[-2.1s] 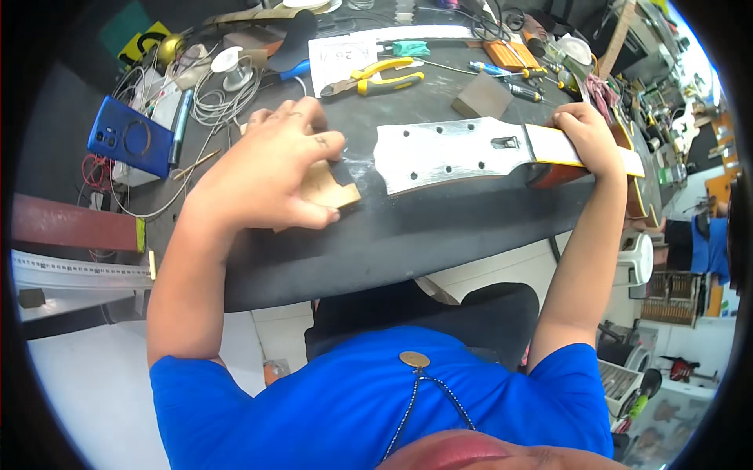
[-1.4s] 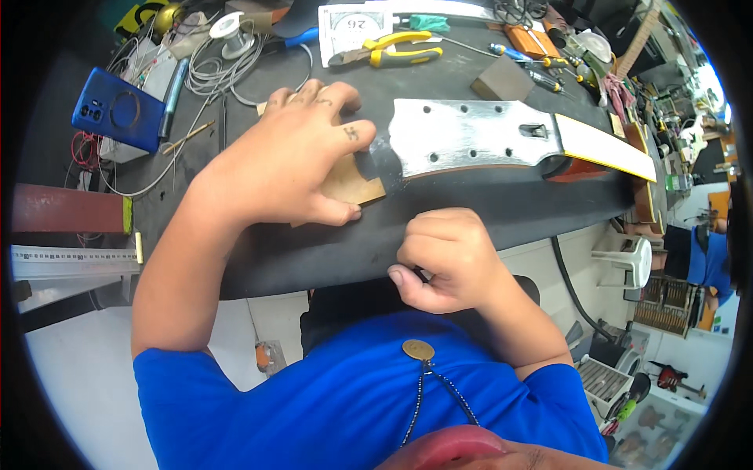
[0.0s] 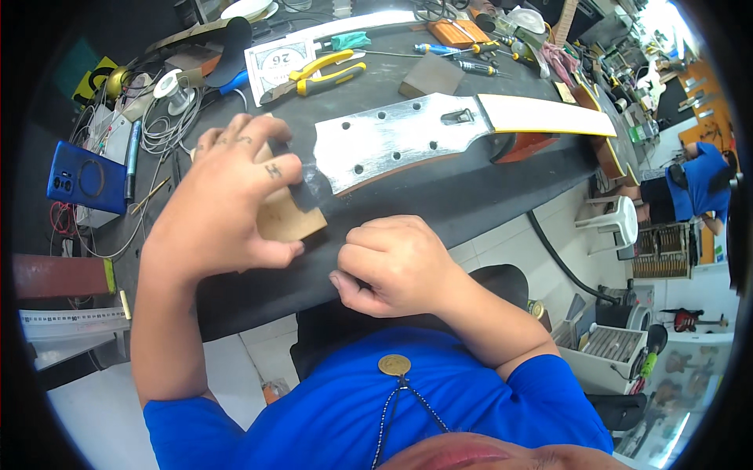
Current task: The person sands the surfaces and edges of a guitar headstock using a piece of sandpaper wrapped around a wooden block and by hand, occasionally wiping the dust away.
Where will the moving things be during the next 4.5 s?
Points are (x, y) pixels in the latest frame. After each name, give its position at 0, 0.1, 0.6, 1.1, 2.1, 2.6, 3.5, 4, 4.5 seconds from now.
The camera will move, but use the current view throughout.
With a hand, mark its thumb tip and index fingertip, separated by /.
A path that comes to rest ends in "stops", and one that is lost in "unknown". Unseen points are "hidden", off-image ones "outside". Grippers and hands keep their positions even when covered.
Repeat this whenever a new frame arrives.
flat wooden sanding block: (278, 209) (265, 188) (167, 112) (261, 188) (227, 149) stops
left hand: (278, 246)/(283, 186) (269, 226)/(268, 157) (100, 106)/(186, 46) (277, 208)/(266, 152) (315, 216)/(332, 146) (307, 224)/(327, 176) (304, 197)/(304, 161) (300, 204)/(314, 163) (304, 240)/(331, 196)

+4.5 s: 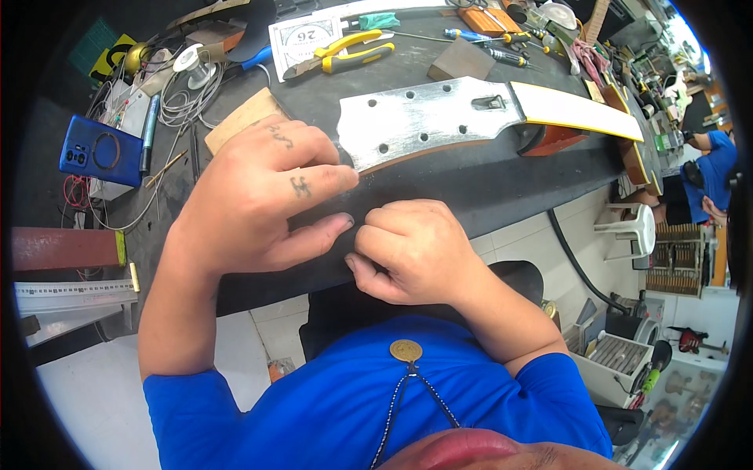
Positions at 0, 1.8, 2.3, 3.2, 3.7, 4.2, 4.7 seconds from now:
flat wooden sanding block: (244, 123) (244, 123) (244, 123) (244, 123) (244, 123) (244, 123) (274, 154)
left hand: (322, 219)/(353, 175) (323, 215)/(352, 167) (325, 214)/(366, 152) (329, 214)/(380, 148) (328, 215)/(378, 148) (326, 217)/(378, 150) (283, 183)/(263, 119)

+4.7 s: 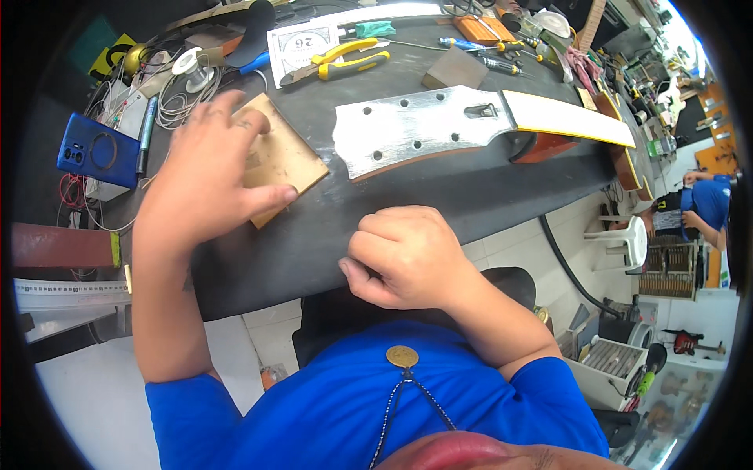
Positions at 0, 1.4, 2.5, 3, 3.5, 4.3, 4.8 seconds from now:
flat wooden sanding block: (271, 159) (191, 85) (280, 175) (272, 166) (262, 161) (277, 144) (290, 163)
left hand: (279, 188)/(260, 124) (103, 84)/(213, 14) (270, 235)/(287, 125) (263, 222)/(284, 119) (258, 214)/(259, 108) (284, 173)/(274, 101) (286, 168)/(259, 117)
right hand: (353, 262)/(377, 261) (354, 262)/(376, 258) (340, 257)/(363, 255) (336, 255)/(355, 253) (340, 262)/(358, 257) (346, 264)/(366, 262) (311, 254)/(320, 237)

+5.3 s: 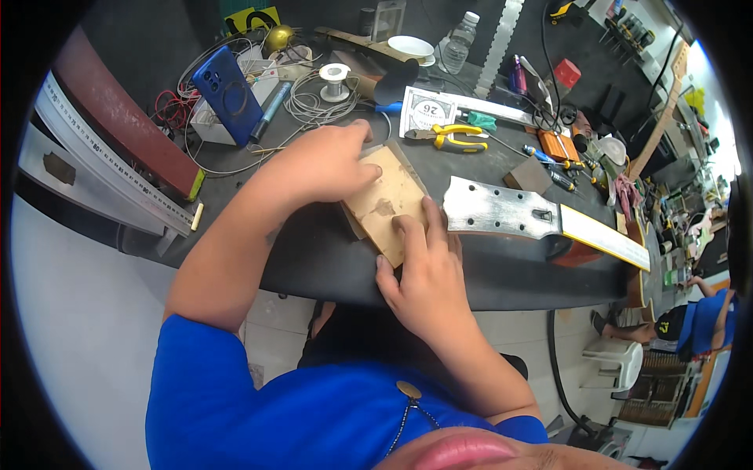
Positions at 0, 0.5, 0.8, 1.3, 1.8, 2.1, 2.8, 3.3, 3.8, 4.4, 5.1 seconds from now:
flat wooden sanding block: (386, 202) (379, 203) (371, 221) (390, 188) (365, 178) (398, 200) (355, 149) (366, 153) (373, 158) (360, 155) (380, 169)
dark gray sandpaper sheet with tan backing: (407, 164) (428, 177) (419, 203) (384, 188) (364, 187) (388, 196) (349, 157) (353, 148) (355, 149) (346, 138) (369, 155)
left hand: (373, 170)/(362, 139) (388, 166)/(396, 146) (363, 182)/(382, 159) (395, 195)/(423, 159) (353, 279)/(385, 108) (384, 282)/(413, 140) (315, 131)/(379, 119) (311, 123)/(376, 117) (351, 124)/(391, 129) (311, 108)/(377, 110) (365, 140)/(401, 141)
right hand: (385, 262)/(403, 219) (363, 281)/(400, 229) (368, 285)/(430, 228) (365, 249)/(406, 185) (343, 268)/(402, 184) (352, 284)/(414, 187) (333, 235)/(374, 149) (326, 234)/(385, 145) (338, 221)/(389, 142) (333, 229)/(385, 153) (333, 242)/(415, 149)

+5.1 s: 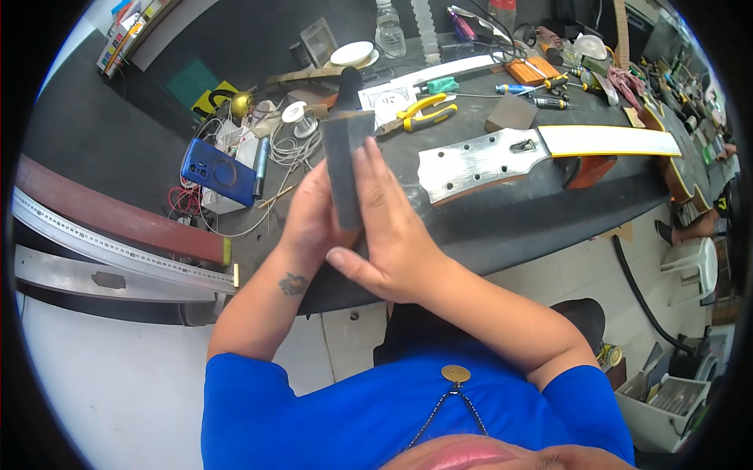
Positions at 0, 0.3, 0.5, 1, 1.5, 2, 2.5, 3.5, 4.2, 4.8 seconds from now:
flat wooden sanding block: (346, 179) (340, 185) (344, 181) (341, 177) (336, 178) (313, 163) (309, 183) (450, 166) (499, 151) (489, 154)
dark gray sandpaper sheet with tan backing: (347, 168) (341, 169) (344, 167) (343, 162) (338, 165) (311, 150) (307, 169) (450, 195) (506, 181) (494, 182)
left hand: (325, 161)/(362, 144) (308, 175)/(355, 155) (322, 168)/(357, 149) (310, 165)/(353, 145) (295, 165)/(346, 144) (249, 151)/(333, 121) (259, 169)/(308, 127) (438, 210)/(450, 148) (504, 204)/(505, 150) (495, 202)/(494, 150)
right hand: (330, 255)/(359, 150) (316, 262)/(358, 152) (319, 263)/(357, 150) (322, 262)/(339, 161) (322, 264)/(332, 165) (330, 218)/(400, 69) (302, 231)/(360, 73) (561, 89)/(566, 87) (543, 114)/(570, 150) (556, 120)/(573, 145)

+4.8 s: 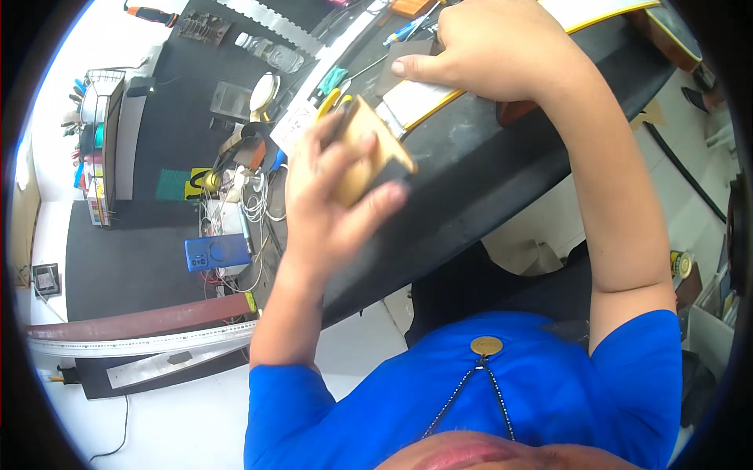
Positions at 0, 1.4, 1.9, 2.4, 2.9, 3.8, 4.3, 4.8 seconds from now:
flat wooden sanding block: (367, 150) (355, 149) (328, 201) (349, 198) (329, 181) (355, 162) (328, 205) (334, 193)
dark gray sandpaper sheet with tan backing: (388, 176) (378, 167) (343, 219) (362, 222) (344, 197) (373, 179) (338, 227) (342, 221)
left hand: (402, 196)/(370, 143) (396, 186)/(360, 138) (354, 228)/(327, 184) (379, 234)/(350, 187) (358, 213)/(329, 170) (384, 196)/(351, 149) (353, 239)/(328, 195) (359, 232)/(334, 183)
right hand: (407, 66)/(479, 66) (407, 165)/(419, 102) (407, 162)/(416, 106) (413, 168)/(440, 106) (406, 186)/(437, 115) (419, 143)/(421, 100) (431, 108)/(435, 104) (427, 109)/(416, 99)

